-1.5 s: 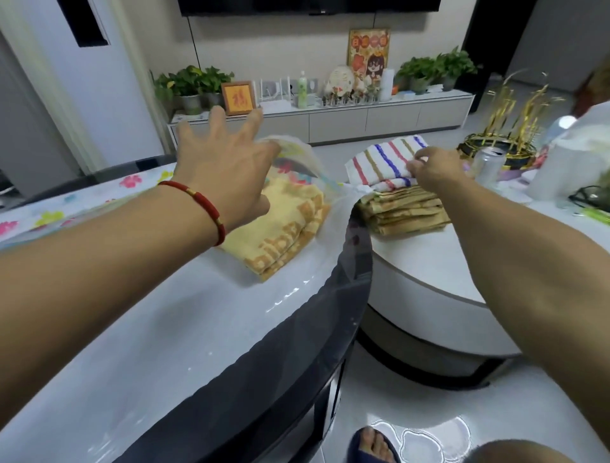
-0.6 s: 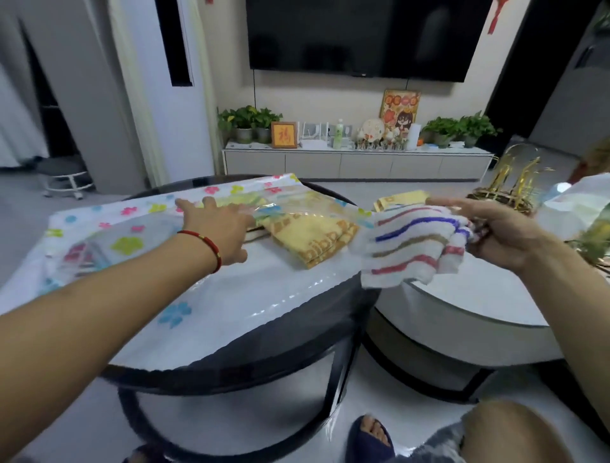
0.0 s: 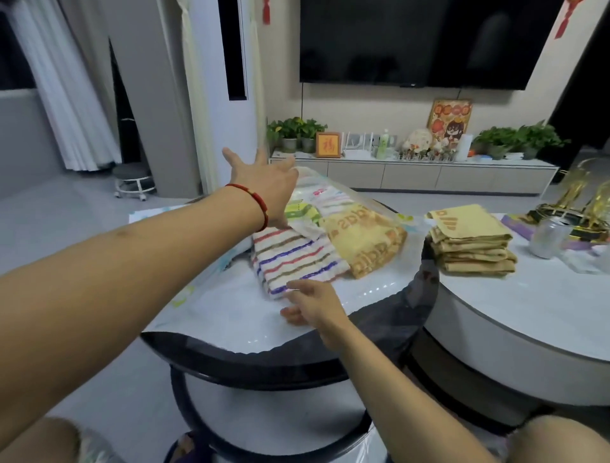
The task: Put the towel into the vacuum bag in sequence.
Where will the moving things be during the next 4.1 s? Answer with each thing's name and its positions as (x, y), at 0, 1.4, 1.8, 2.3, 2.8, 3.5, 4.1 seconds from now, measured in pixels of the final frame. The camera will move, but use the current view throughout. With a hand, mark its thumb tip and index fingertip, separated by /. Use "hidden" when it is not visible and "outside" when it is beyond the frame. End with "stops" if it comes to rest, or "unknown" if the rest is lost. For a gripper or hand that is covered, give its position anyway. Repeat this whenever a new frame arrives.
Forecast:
clear floral vacuum bag: (286, 248) (307, 249) (302, 247) (260, 256) (291, 242) (286, 247) (269, 264)
white striped towel: (295, 258) (304, 276) stops
yellow towel with orange lettering: (467, 223) (457, 220) (471, 223) (475, 281) (254, 273) (206, 273) (226, 268)
left hand: (288, 222)/(294, 172) (370, 243)/(377, 215) (356, 244)/(363, 217) (278, 281)/(287, 249) (200, 261)/(212, 197) (204, 272)/(220, 204) (317, 273)/(334, 243)
right hand: (290, 295)/(288, 286) (464, 232)/(474, 224) (488, 221)/(485, 206) (501, 275)/(492, 251) (278, 256)/(275, 232) (208, 300)/(201, 288) (424, 269)/(416, 274)

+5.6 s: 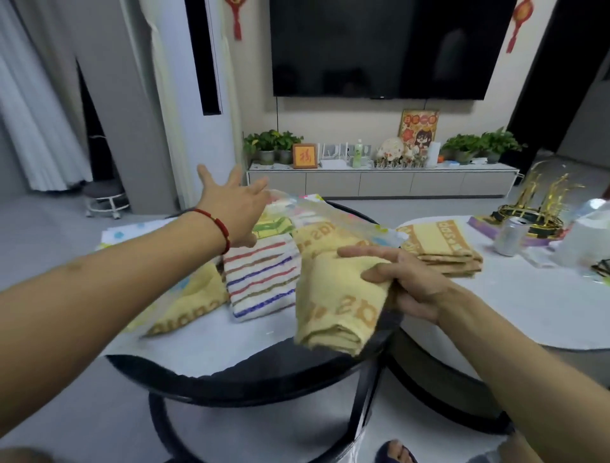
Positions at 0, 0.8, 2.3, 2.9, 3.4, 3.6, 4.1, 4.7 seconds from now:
clear floral vacuum bag: (257, 267) (258, 269) (233, 272) (253, 261) (261, 266) (250, 267) (277, 260) (294, 255)
yellow towel with orange lettering: (341, 298) (280, 263) stops
yellow towel with orange lettering: (440, 241) (430, 236) (386, 327) (209, 259) (204, 307) (212, 270) stops
mustard brown towel: (453, 267) (453, 267) (453, 267) (453, 267) (453, 267) (453, 267) (440, 247) (441, 246)
left hand: (258, 236)/(268, 192) (317, 251)/(328, 221) (227, 303)/(233, 282) (174, 260)/(198, 192) (249, 273)/(257, 227) (284, 271)/(298, 238) (354, 257)/(370, 239) (351, 251)/(352, 244)
right hand: (359, 280)/(340, 256) (430, 244)/(423, 260) (399, 305)/(386, 287) (198, 280)/(194, 259) (242, 305)/(234, 283) (344, 295)/(334, 296) (456, 267)/(459, 260) (445, 239)/(447, 225)

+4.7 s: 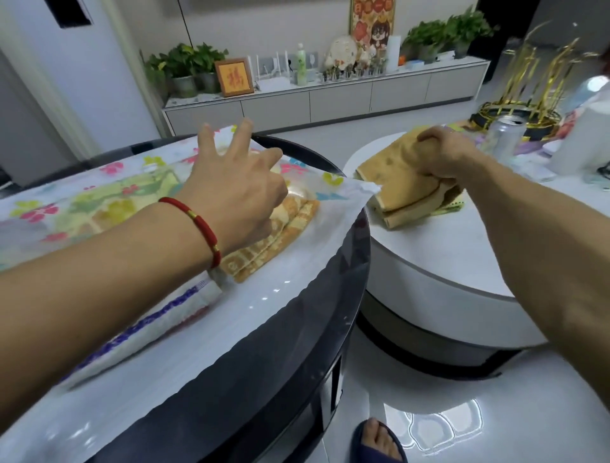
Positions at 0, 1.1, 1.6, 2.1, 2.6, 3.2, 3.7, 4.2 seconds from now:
clear floral vacuum bag: (152, 248) (6, 315) (24, 310) (145, 260) (99, 272) (24, 326) outside outside
mustard brown towel: (410, 177) (134, 225) (143, 241) stops
green and yellow checked towel: (452, 205) (452, 205) (452, 205) (399, 189) (425, 233) hidden outside outside
left hand: (263, 218)/(264, 205) outside (199, 237)/(216, 188) (276, 220)/(285, 190) (225, 247)/(240, 220) outside outside outside
right hand: (414, 165)/(416, 145) (181, 263)/(188, 242) (418, 226)/(407, 238) (425, 190)/(420, 190) (430, 236)/(426, 207) (220, 400)/(177, 348) (87, 323)/(78, 297) (61, 346)/(79, 297)

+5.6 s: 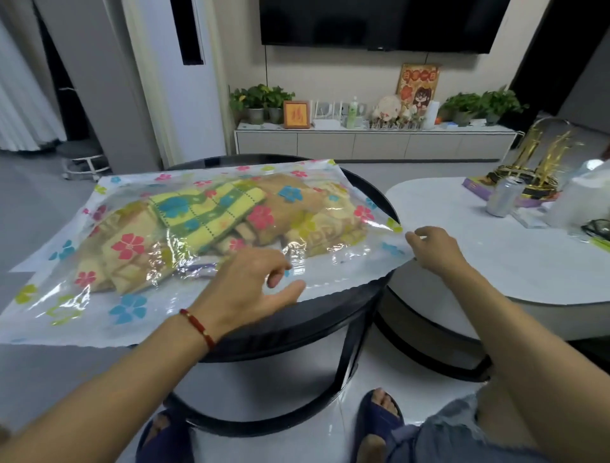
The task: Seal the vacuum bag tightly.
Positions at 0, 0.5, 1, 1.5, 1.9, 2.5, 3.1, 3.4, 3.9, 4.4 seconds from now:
clear floral vacuum bag: (214, 239) (230, 238) (231, 236) (230, 236) (235, 239) (227, 239) (228, 232) (224, 235) (223, 234) (218, 236)
left hand: (298, 282)/(271, 287) (414, 265)/(406, 249) (407, 260)/(408, 254) (404, 263)/(394, 257) (395, 267)/(383, 262) (336, 276)/(338, 269) (227, 298)/(231, 286) (224, 298)/(229, 287) (147, 312)/(149, 300) (123, 329)/(131, 314)
right hand: (411, 235)/(415, 238) (406, 251)/(403, 256) (411, 252)/(399, 256) (409, 253)/(403, 267) (419, 253)/(412, 264) (367, 279)/(352, 253) (375, 278)/(357, 272) (254, 297)/(244, 274) (293, 285)/(265, 279) (175, 316)/(163, 311)

